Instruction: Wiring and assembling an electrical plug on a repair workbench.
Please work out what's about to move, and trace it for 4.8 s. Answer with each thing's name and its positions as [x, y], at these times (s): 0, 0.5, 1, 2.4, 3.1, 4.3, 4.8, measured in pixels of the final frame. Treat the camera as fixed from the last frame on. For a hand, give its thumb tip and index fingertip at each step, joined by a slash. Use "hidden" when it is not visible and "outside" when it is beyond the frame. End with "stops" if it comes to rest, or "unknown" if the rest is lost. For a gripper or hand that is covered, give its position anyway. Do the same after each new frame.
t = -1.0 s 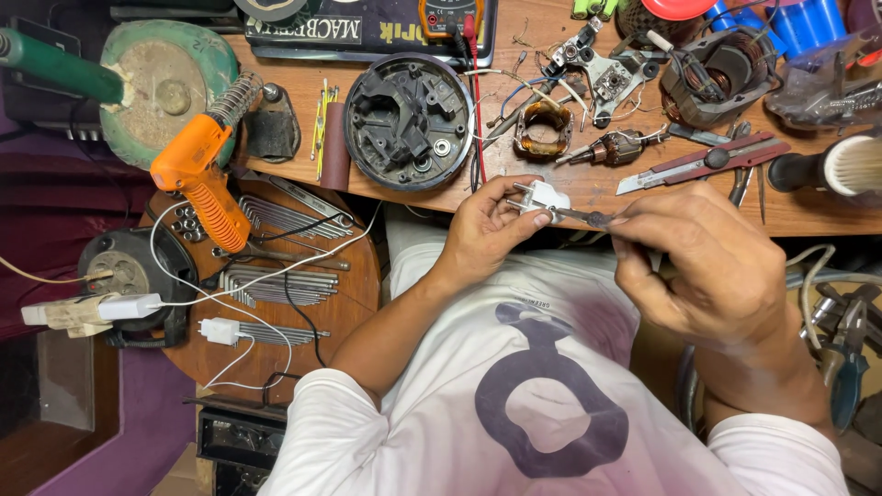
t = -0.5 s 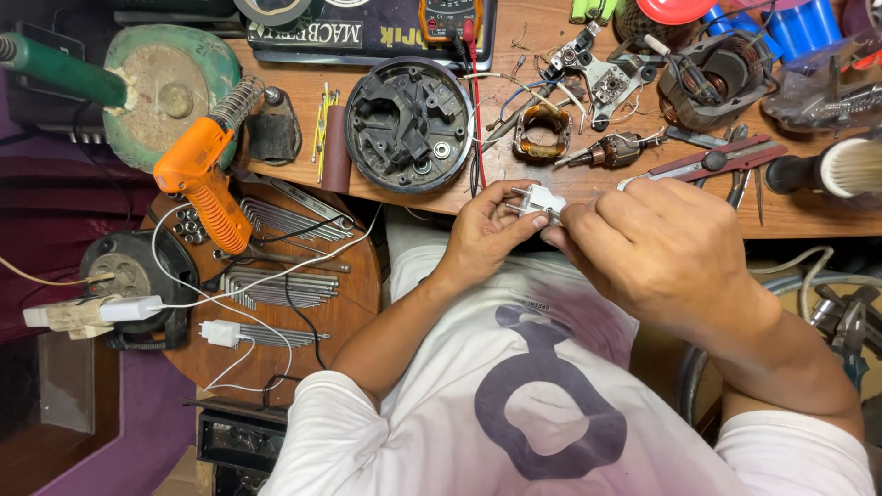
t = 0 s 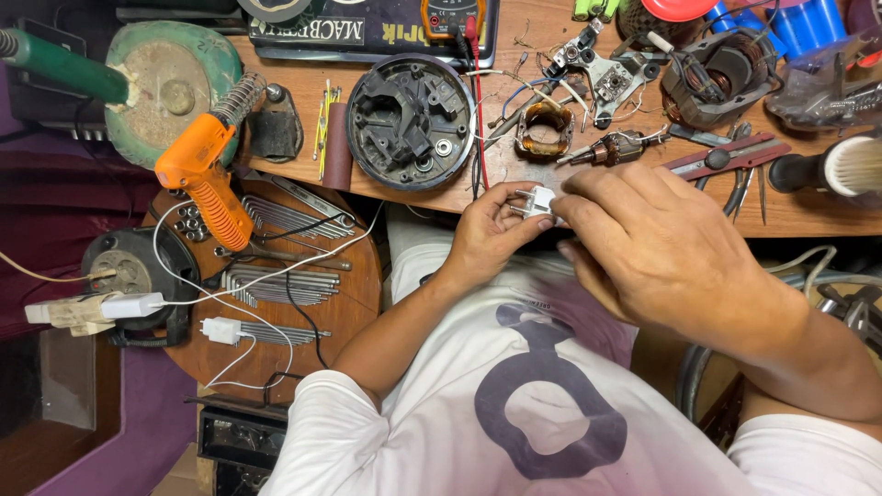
right hand: [558, 240]/[560, 200] [564, 214]/[592, 219] [583, 228]/[567, 212] [539, 257]/[574, 220] [565, 245]/[590, 221] [577, 246]/[607, 245] [580, 240]/[620, 242]

